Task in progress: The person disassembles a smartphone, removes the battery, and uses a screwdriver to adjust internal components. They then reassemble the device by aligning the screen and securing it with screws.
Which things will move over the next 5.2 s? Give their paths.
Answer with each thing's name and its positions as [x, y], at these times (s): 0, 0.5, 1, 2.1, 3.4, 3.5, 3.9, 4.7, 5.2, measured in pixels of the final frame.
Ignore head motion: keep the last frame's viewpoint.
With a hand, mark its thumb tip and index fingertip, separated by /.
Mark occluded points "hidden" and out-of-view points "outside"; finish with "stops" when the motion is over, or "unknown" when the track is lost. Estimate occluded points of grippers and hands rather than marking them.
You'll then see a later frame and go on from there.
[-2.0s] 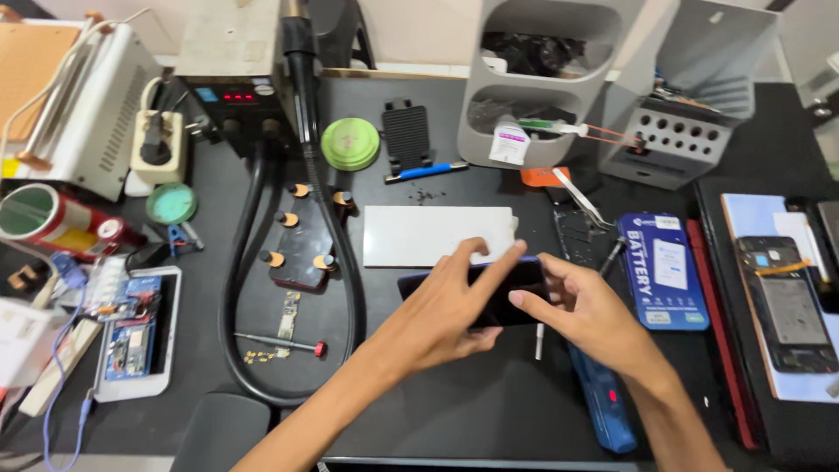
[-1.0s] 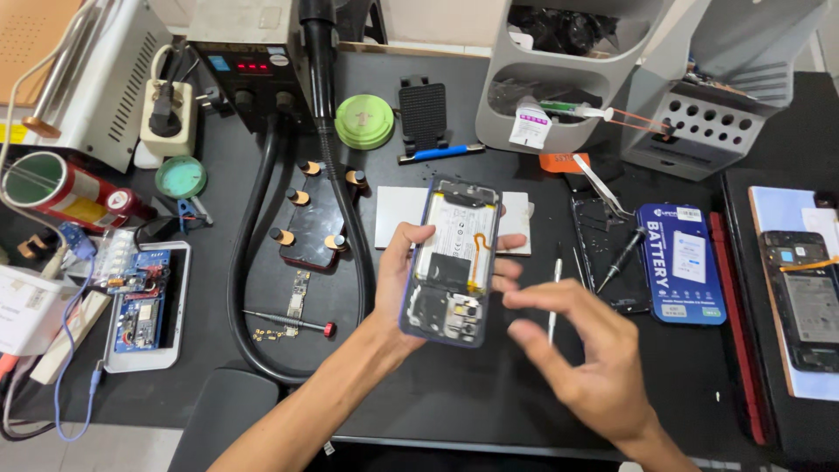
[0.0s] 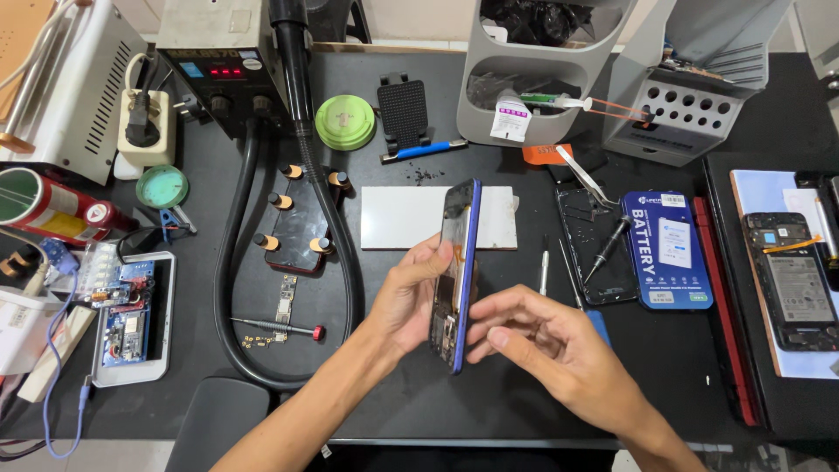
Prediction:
blue smartphone with back cover removed: [456, 275] [455, 241] [453, 254] [449, 272] [426, 263] stops
left hand: [445, 244]/[464, 249] [418, 216]/[464, 206] [437, 219]/[429, 209] [447, 237]/[405, 229] [427, 236]/[368, 224] [429, 235]/[375, 224] [425, 228]/[371, 208] [423, 228]/[372, 206] [427, 232]/[373, 214]
right hand: [494, 338]/[472, 318] [510, 294]/[485, 253] [511, 310]/[505, 268] [499, 310]/[488, 270] [485, 295]/[484, 265] [487, 294]/[484, 264] [481, 298]/[476, 269] [479, 300]/[471, 270] [485, 291]/[481, 267]

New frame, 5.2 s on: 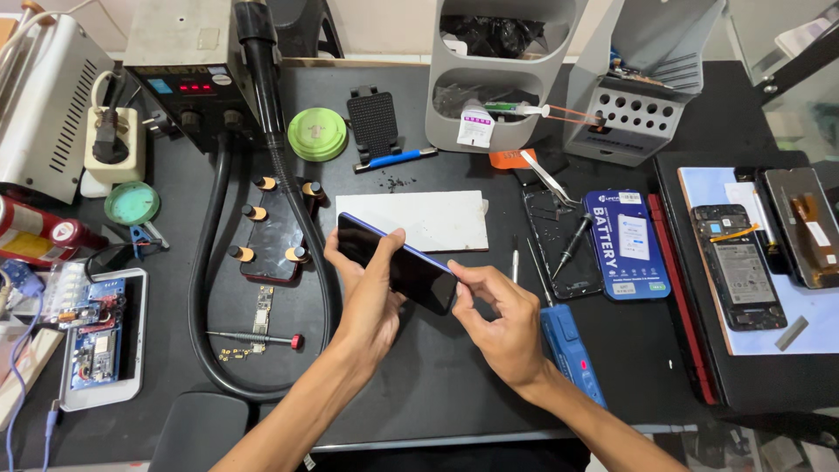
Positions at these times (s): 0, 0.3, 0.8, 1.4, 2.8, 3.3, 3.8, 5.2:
blue smartphone with back cover removed: [397, 264] [394, 260] [391, 247] [404, 252] [412, 266] [421, 287] [424, 318] [434, 295]
left hand: [399, 237]/[346, 223] [397, 234]/[344, 216] [408, 233]/[338, 188] [434, 244]/[385, 178] [440, 302]/[448, 228] [439, 325]/[459, 259] [394, 295]/[510, 278] [463, 283]/[447, 237]
right hand: [458, 291]/[452, 268] [457, 291]/[451, 266] [454, 301]/[449, 287] [446, 310]/[450, 303] [483, 289]/[479, 281] [488, 289]/[475, 260] [560, 230]/[530, 241] [509, 268]/[491, 245]

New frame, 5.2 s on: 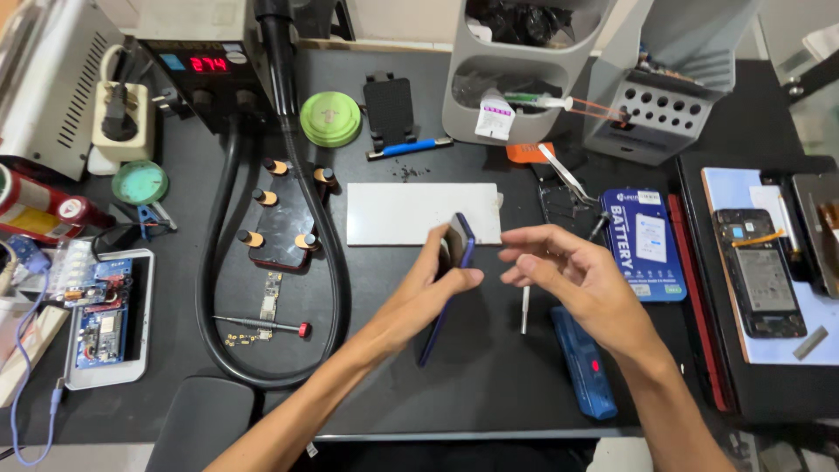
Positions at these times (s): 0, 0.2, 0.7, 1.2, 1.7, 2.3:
blue smartphone with back cover removed: [444, 286] [448, 264] [441, 262] [433, 274] [474, 213] [416, 230]
left hand: [476, 274]/[460, 227] [486, 290]/[453, 217] [482, 294]/[453, 211] [459, 320]/[482, 226] [446, 232]/[393, 175] [419, 216]/[406, 201]
right hand: [525, 261]/[506, 237] [510, 274]/[488, 241] [506, 279]/[489, 253] [508, 296]/[496, 252] [498, 267]/[510, 247] [460, 308]/[449, 263]

